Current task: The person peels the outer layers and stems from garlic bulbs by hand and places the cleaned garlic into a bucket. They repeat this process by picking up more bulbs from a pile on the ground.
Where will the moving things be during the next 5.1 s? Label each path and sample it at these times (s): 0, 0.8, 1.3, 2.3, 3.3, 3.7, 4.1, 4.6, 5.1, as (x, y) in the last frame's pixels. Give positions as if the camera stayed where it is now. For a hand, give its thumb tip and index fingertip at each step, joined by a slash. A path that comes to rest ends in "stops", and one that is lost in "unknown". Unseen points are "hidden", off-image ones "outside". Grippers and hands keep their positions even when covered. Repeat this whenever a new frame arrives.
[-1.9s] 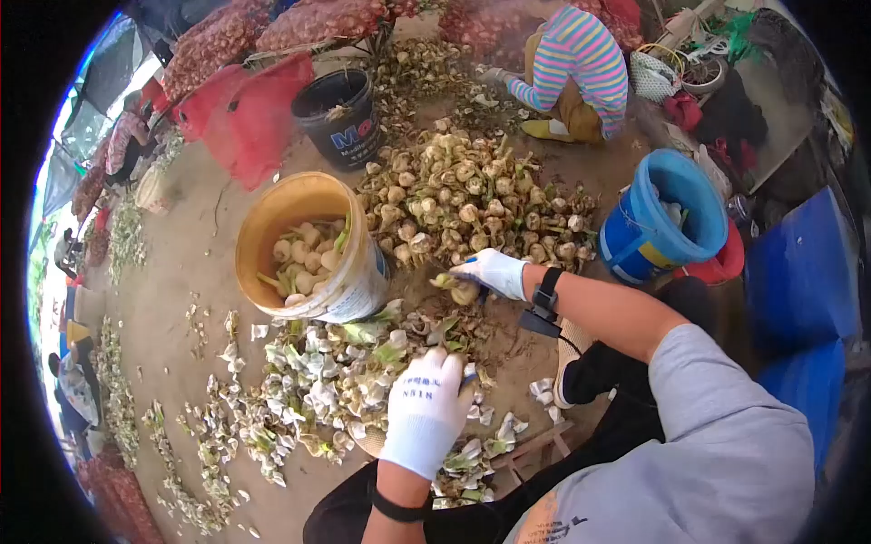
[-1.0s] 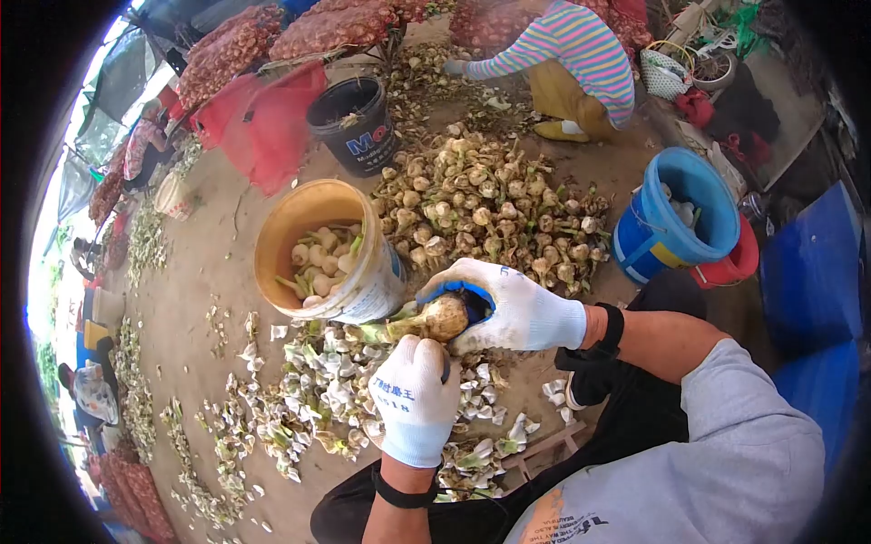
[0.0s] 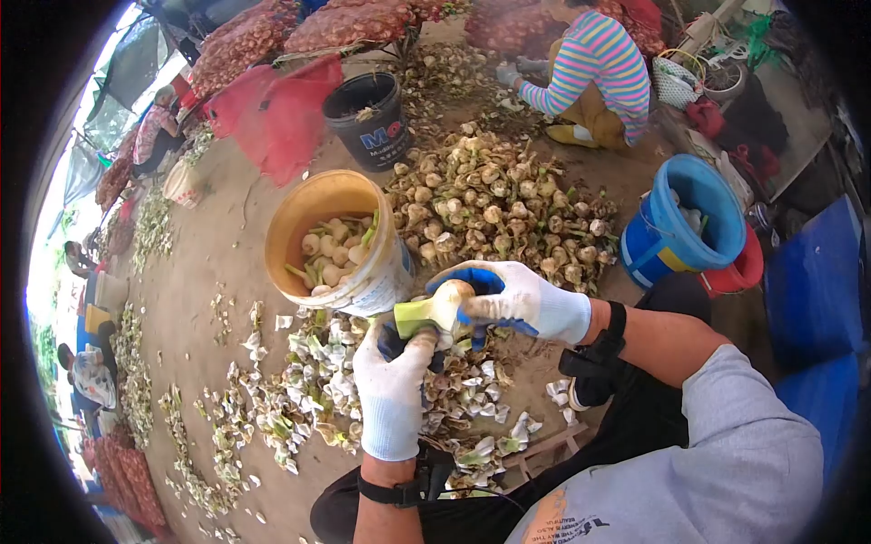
garlic bulb with green stem: (450, 306) (445, 306) (429, 301) (437, 318) (436, 313) (432, 348) (435, 343) (430, 366) (337, 214)
small blue-handled knife: hidden hidden hidden (401, 336) (429, 354) (329, 351) hidden hidden hidden
left hand: (428, 328)/(425, 314) (424, 326)/(416, 318) (425, 329)/(416, 327) (416, 339)/(397, 319) (434, 359)/(420, 346) (338, 345)/(333, 353) (386, 349)/(393, 358) (409, 364)/(422, 368) (426, 392)/(417, 386)
right hand: (460, 309)/(436, 292) (455, 306)/(434, 295) (438, 343)/(430, 277) (471, 308)/(447, 296) (469, 348)/(449, 342) (481, 376)/(468, 371) (473, 359)/(456, 354) (453, 346)/(446, 339) (359, 200)/(355, 183)

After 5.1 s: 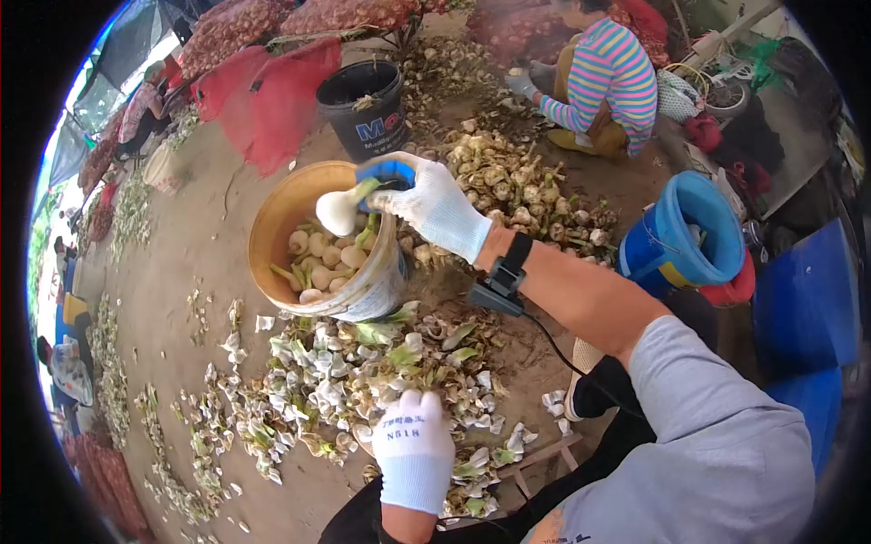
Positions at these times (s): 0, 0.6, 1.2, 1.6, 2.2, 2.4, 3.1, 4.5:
garlic bulb with green stem: (338, 212) (334, 266) stops
garlic bulb with green stem: hidden hidden (471, 303) (481, 321) (475, 303) (462, 313) (457, 302) (467, 331)
small blue-handled knife: hidden (450, 413) (491, 368) (505, 386) (428, 339) hidden hidden (455, 384)
left hand: (440, 417)/(430, 412) (447, 422)/(429, 415) (501, 368)/(489, 354) (509, 379)/(499, 384) (416, 341)/(430, 329) (445, 342)/(436, 333) (456, 351)/(445, 329) (463, 385)/(454, 361)
right hand: (371, 199)/(366, 178) (436, 249)/(442, 235) (498, 345)/(471, 301) (523, 376)/(502, 294) (506, 365)/(487, 281) (491, 369)/(472, 298) (499, 315)/(470, 296) (489, 381)/(474, 330)

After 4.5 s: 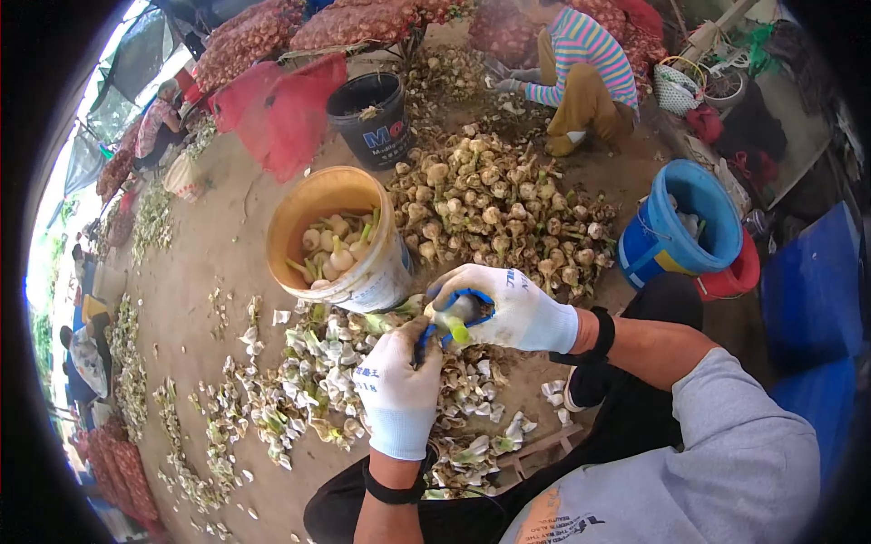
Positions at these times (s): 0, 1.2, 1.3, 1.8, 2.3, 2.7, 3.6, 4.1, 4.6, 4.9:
garlic bulb with green stem: (453, 310) (468, 267) (456, 268) (306, 273) stops
garlic bulb with green stem: hidden hidden hidden hidden hidden (449, 296) (452, 291) (456, 270) (447, 291) (441, 285)
small blue-handled knife: (423, 341) hidden hidden (379, 348) (378, 349) (384, 358) (456, 333) (414, 301) (421, 303) hidden
left hand: (431, 343)/(423, 321) (368, 359)/(354, 356) (363, 365)/(347, 364) (379, 352)/(361, 348) (376, 355)/(361, 342) (384, 363)/(367, 364) (460, 333)/(447, 325) (410, 296)/(404, 300) (419, 303)/(416, 297) (413, 304)/(410, 293)
right hand: (452, 339)/(440, 295) (486, 235)/(459, 241) (462, 236)/(446, 244) (465, 160)/(465, 164) (459, 287)/(461, 281) (448, 296)/(451, 285) (460, 321)/(432, 271) (460, 303)/(437, 253) (453, 318)/(425, 271) (450, 269)/(424, 264)

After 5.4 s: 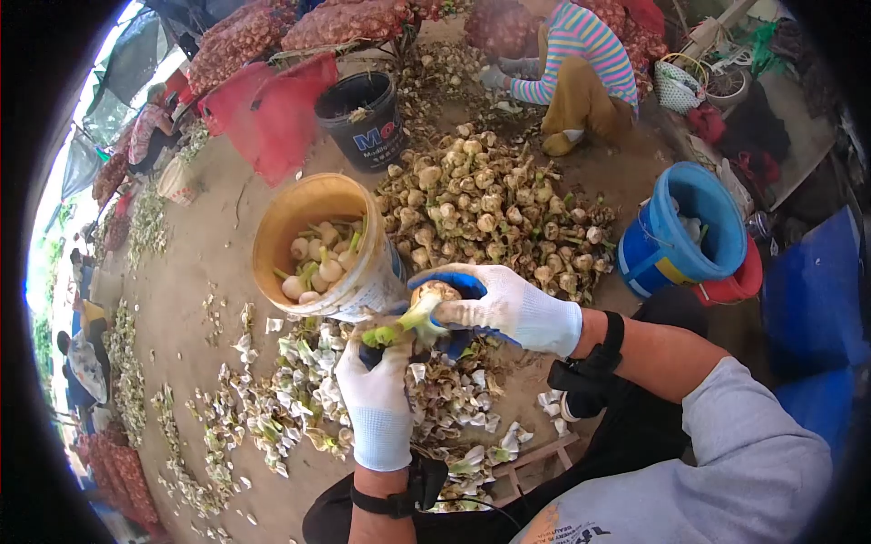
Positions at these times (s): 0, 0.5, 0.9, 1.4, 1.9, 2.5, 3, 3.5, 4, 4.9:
garlic bulb with green stem: (434, 305) (442, 308) (449, 301) (443, 324) (430, 320) (446, 293) (385, 350) (285, 297) (290, 262) (290, 262)
small blue-handled knife: hidden hidden hidden (413, 359) (372, 348) (291, 360) (322, 349) (352, 338) (380, 328) (469, 366)
left hand: (403, 331)/(395, 315) (424, 331)/(411, 319) (375, 359)/(354, 332) (424, 357)/(413, 339) (381, 350)/(384, 345) (316, 357)/(319, 352) (412, 366)/(366, 326) (305, 288)/(258, 279) (397, 344)/(381, 325) (467, 367)/(457, 346)
right hand: (434, 307)/(419, 291) (440, 290)/(432, 286) (457, 294)/(437, 274) (445, 346)/(437, 323) (439, 318)/(430, 306) (468, 286)/(457, 269) (390, 322)/(386, 322) (479, 315)/(488, 311) (567, 271)/(569, 264) (452, 285)/(465, 319)

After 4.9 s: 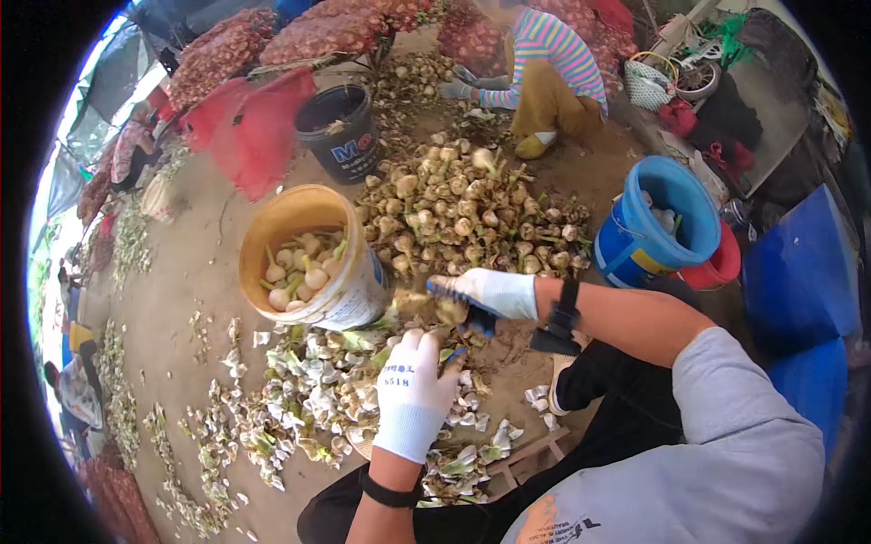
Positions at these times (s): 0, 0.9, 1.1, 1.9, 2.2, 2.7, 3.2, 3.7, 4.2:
garlic bulb with green stem: (448, 307) (424, 278) (420, 301) (419, 312) (423, 323) (424, 307) (436, 312) (430, 329) (413, 318)
small blue-handled knife: (452, 358) (417, 352) (374, 329) hidden hidden hidden (379, 353) (409, 353) (395, 358)
left hand: (450, 359)/(439, 339) (426, 352)/(403, 368) (372, 323)/(379, 327) (387, 328)/(379, 312) (380, 330)/(379, 313) (394, 336)/(378, 320) (383, 365)/(363, 337) (413, 355)/(405, 342) (402, 358)/(388, 343)
right hand: (431, 282)/(445, 314) (425, 300)/(412, 261) (420, 340)/(403, 281) (425, 315)/(405, 296) (439, 301)/(407, 303) (428, 283)/(413, 284) (440, 319)/(428, 284) (436, 349)/(424, 324) (423, 309)/(414, 295)

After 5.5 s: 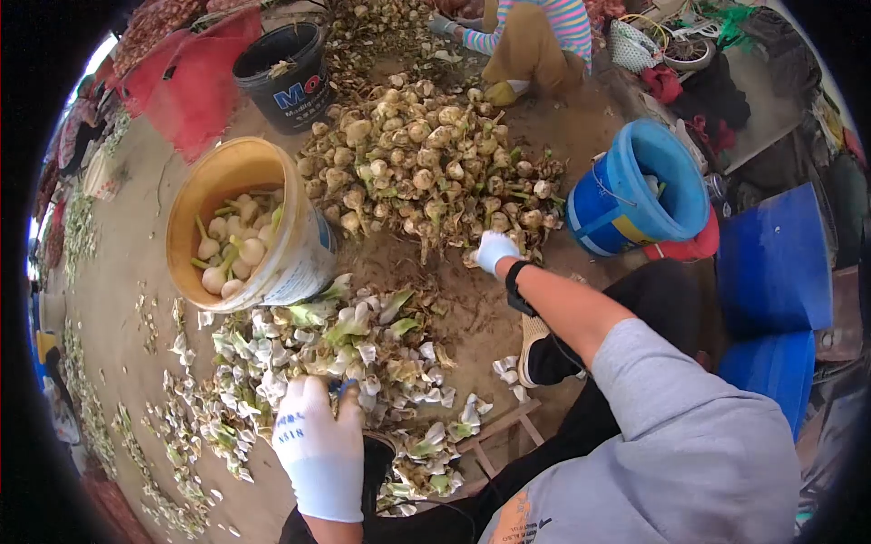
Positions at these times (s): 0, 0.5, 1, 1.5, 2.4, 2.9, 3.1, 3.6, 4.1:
garlic bulb with green stem: hidden (451, 270) (399, 351) (383, 349) (368, 339) (370, 330) (372, 340) (362, 344) (406, 295)
small blue-handled knife: (346, 388) (408, 383) (408, 395) hidden hidden hidden hidden hidden hidden
left hand: (342, 393)/(324, 394) (417, 388)/(401, 377) (412, 393)/(392, 396) (394, 393)/(378, 406) (334, 371)/(324, 345) (331, 368)/(314, 345) (325, 365)/(317, 343) (321, 370)/(314, 357) (244, 374)/(234, 356)
right hand: (477, 254)/(486, 255) (442, 273)/(442, 273) (425, 409)/(361, 337) (399, 405)/(336, 319) (383, 396)/(335, 301) (375, 347)/(345, 301) (381, 356)/(346, 312) (371, 377)/(346, 296) (422, 260)/(372, 254)

